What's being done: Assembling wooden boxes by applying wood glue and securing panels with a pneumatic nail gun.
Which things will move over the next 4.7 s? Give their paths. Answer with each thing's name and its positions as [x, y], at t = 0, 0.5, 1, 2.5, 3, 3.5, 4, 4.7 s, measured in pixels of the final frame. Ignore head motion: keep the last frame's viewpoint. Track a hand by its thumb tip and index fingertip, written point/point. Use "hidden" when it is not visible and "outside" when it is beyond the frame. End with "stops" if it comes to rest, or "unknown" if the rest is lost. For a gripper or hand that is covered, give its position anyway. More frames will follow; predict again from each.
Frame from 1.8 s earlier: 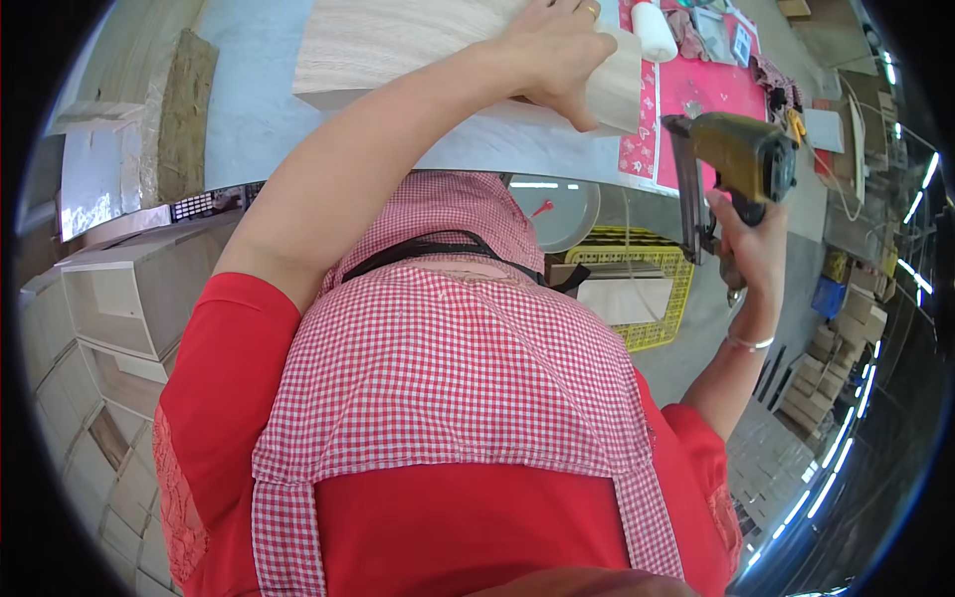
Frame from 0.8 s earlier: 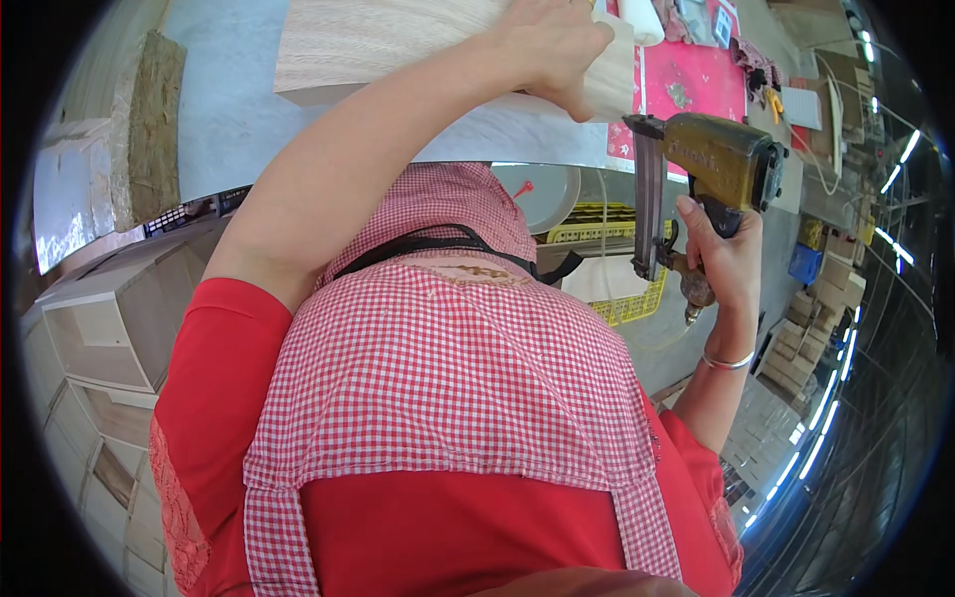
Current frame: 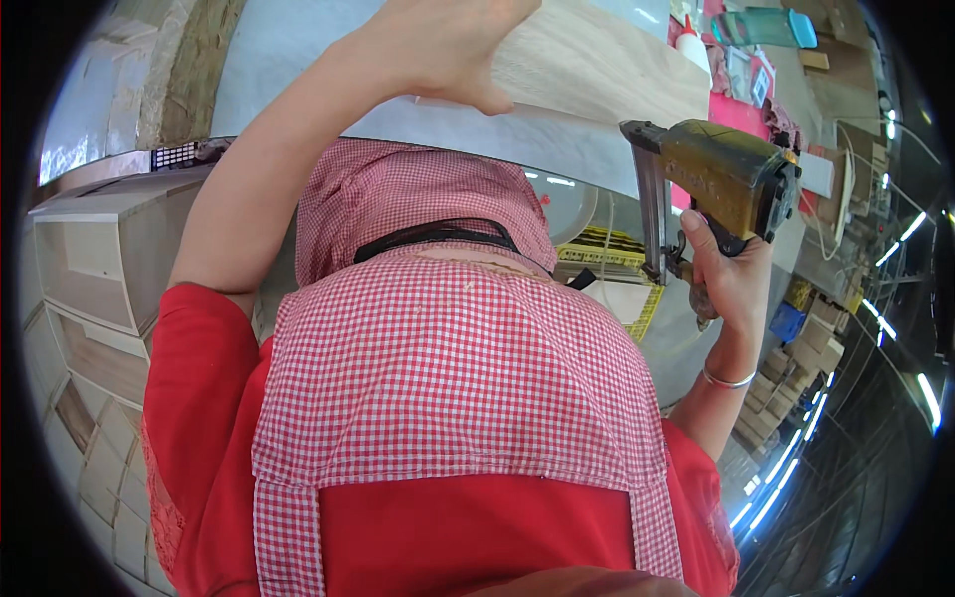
pneumatic nail gun: [713, 194] [711, 192] [635, 149] [722, 184] [694, 200] [700, 189] [701, 188] [739, 183]
open rectangular wooden box: [537, 60] [534, 60] [526, 48] [516, 1] [536, 44] [540, 59] [546, 63] [512, 62]
left hand: [504, 88]/[511, 6] [494, 87]/[504, 3] [442, 80]/[458, 10] outside outside outside outside [361, 58]/[316, 47]
right hand: [688, 208]/[697, 201] [683, 209]/[692, 204] [605, 185]/[621, 158] [701, 209]/[726, 185] [670, 227]/[689, 199] [678, 220]/[695, 194] [675, 216]/[686, 200] [714, 198]/[723, 205]

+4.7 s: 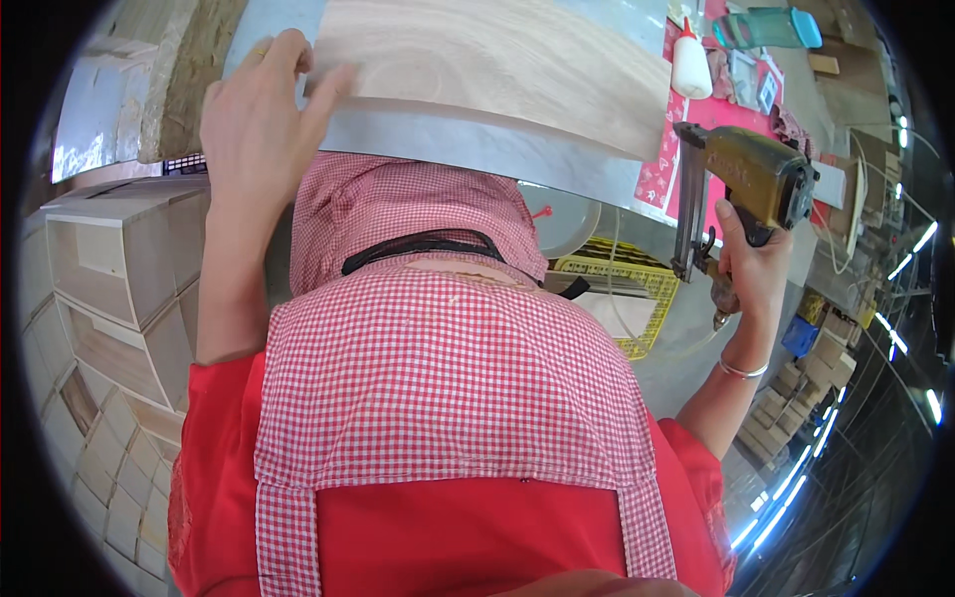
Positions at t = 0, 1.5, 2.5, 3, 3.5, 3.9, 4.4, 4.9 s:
pneumatic nail gun: [742, 194] [704, 205] [639, 186] [613, 182] [621, 188] [611, 106] [604, 93] [755, 136]
open rectangular wooden box: [492, 72] [558, 78] [524, 69] [518, 62] [533, 60] [513, 54] stops
left hand: [341, 74]/[298, 64] [510, 123]/[511, 37] [432, 150]/outside [439, 144]/[446, 1] [445, 120]/[442, 12] [456, 138]/[419, 2] [457, 144]/[419, 2] [440, 127]/outside
right hand: [714, 211]/[724, 218] [670, 233]/[693, 207] [588, 241]/[618, 198] [547, 237]/[583, 195] [554, 239]/[592, 196] [555, 159]/[595, 121] [547, 149]/[582, 117] [724, 153]/[730, 174]

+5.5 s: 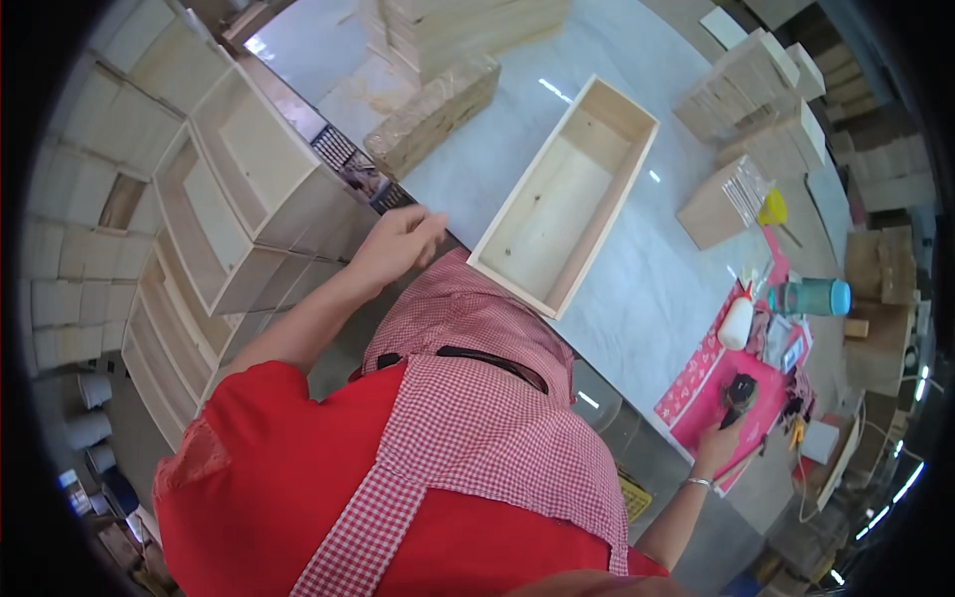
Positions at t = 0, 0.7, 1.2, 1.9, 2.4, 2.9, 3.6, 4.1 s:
open rectangular wooden box: [564, 197] [281, 150] [175, 297] hidden hidden hidden hidden hidden
long wooden plank: hidden hidden hidden hidden outside outside [484, 164] [487, 168]
small square wooden panel: hidden hidden hidden [707, 205] [725, 231] [722, 300] [668, 316] [646, 311]
left hand: [451, 225]/[449, 240] [264, 253]/[261, 213] [175, 320]/[175, 307] [136, 278]/[112, 281] outside outside [463, 174]/[496, 160] [530, 191]/[555, 149]
right hand: [717, 419]/[744, 410] [742, 349]/[762, 350] [720, 310]/[746, 301] [688, 224]/[741, 253] [694, 218]/[747, 247] [689, 288]/[741, 304] [633, 316]/[699, 301] [611, 324]/[674, 287]

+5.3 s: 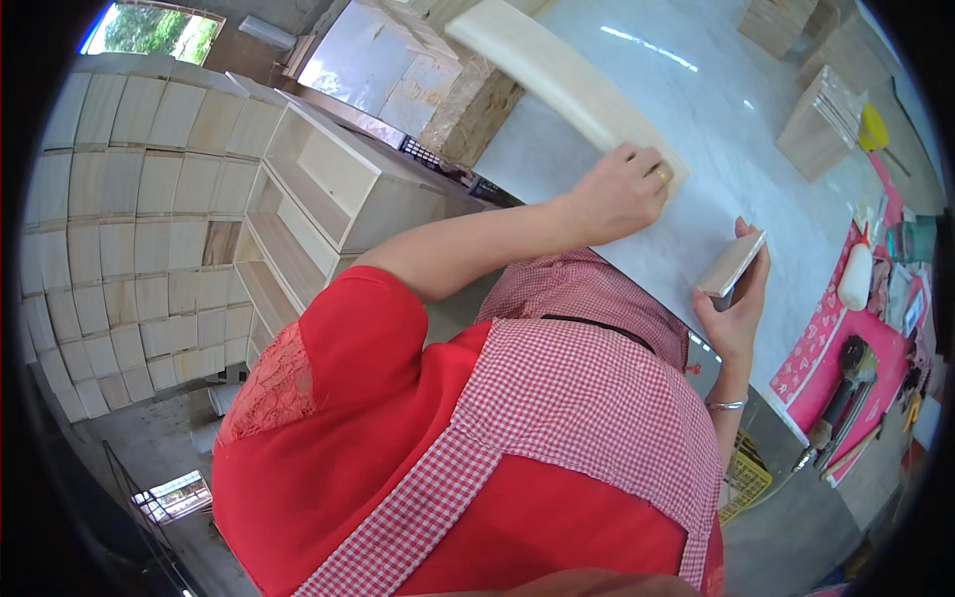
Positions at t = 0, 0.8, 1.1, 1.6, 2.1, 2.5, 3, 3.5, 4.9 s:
pneumatic nail gun: [845, 388] [845, 388] [845, 388] [845, 388] [845, 388] [845, 388] [845, 388] [845, 388] [795, 337]
long wooden plank: [567, 93] [612, 162] [622, 165] [623, 164] [624, 164] [624, 165] [623, 167] [621, 166] [613, 152]
small square wooden panel: [731, 266] [708, 239] [704, 240] [702, 242] [705, 243] [709, 245] [708, 233] hidden [667, 259]
left hand: [643, 204]/[652, 184] [660, 265]/[724, 191] [663, 257]/[722, 189] [670, 252]/[722, 186] [667, 252]/[721, 187] [667, 257]/[718, 181] [666, 251]/[717, 181] [669, 257]/[720, 184] [695, 258]/[718, 190]
right hand: [700, 289]/[753, 228] [677, 263]/[724, 198] [671, 261]/[716, 197] [667, 264]/[713, 194] unknown

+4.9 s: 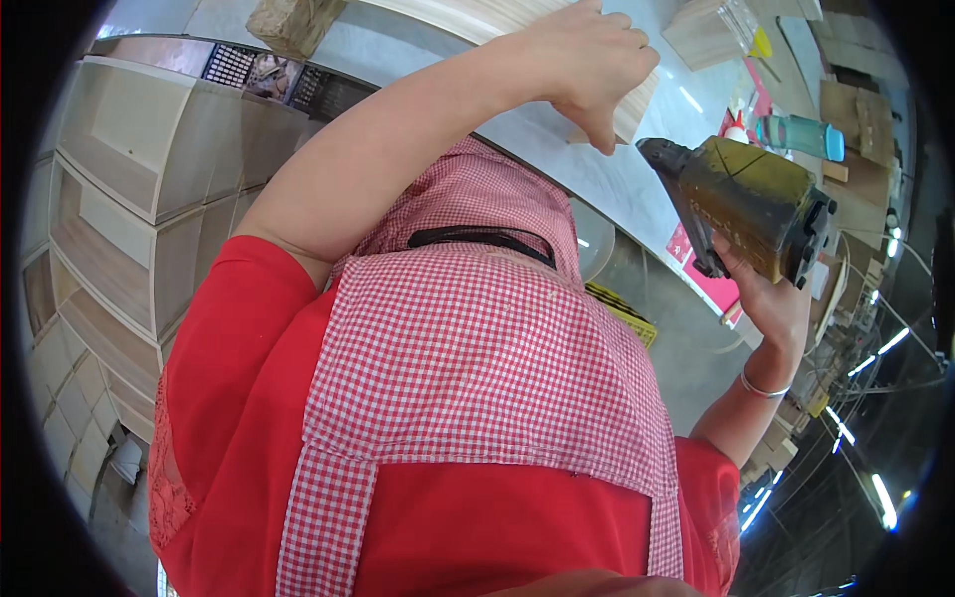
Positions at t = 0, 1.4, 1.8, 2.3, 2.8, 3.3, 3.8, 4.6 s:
pneumatic nail gun: [739, 209] [756, 130] [749, 122] [765, 218] [733, 234] [739, 248] stops
long wooden plank: [500, 22] [467, 31] [463, 26] [478, 29] [560, 41] [495, 62] stops
small square wooden panel: hidden hidden hidden [707, 40] [707, 40] [708, 40] [781, 164] [702, 170]
left hand: [605, 133]/[627, 67] [599, 137]/[624, 65] [597, 140]/[625, 64] [566, 44]/outside outside [440, 78]/[449, 87] [564, 160]/[567, 150] [643, 179]/[650, 151]
right hand: [718, 243]/[737, 202] [737, 161]/[751, 137] [737, 157]/[750, 132] [742, 241]/[767, 223] [714, 220]/[743, 223] [661, 29]/[719, 72] [773, 196]/[749, 125] [638, 174]/[684, 152]

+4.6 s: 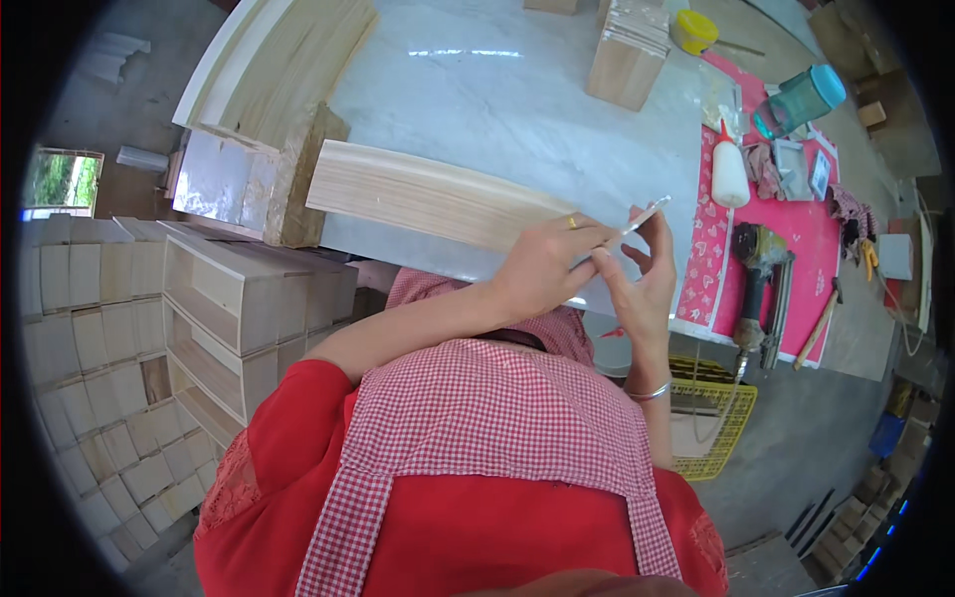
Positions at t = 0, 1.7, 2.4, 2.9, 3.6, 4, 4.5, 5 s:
pneumatic nail gun: [762, 284] [762, 284] [762, 284] [762, 284] [762, 284] [762, 260] [786, 278] [685, 320]
long wooden plank: [448, 200] hidden [455, 196] [454, 195] [452, 196] [452, 186] stops
small square wooden panel: [633, 228] [592, 250] [593, 243] [597, 242] hidden hidden hidden [535, 276]
right hand: [595, 255]/[652, 205] [565, 275]/[589, 195] [565, 277]/[589, 192] [551, 299]/[600, 207] [689, 302]/[684, 301] [749, 293]/[785, 273] [779, 281]/[788, 287] [704, 345]/[727, 291]

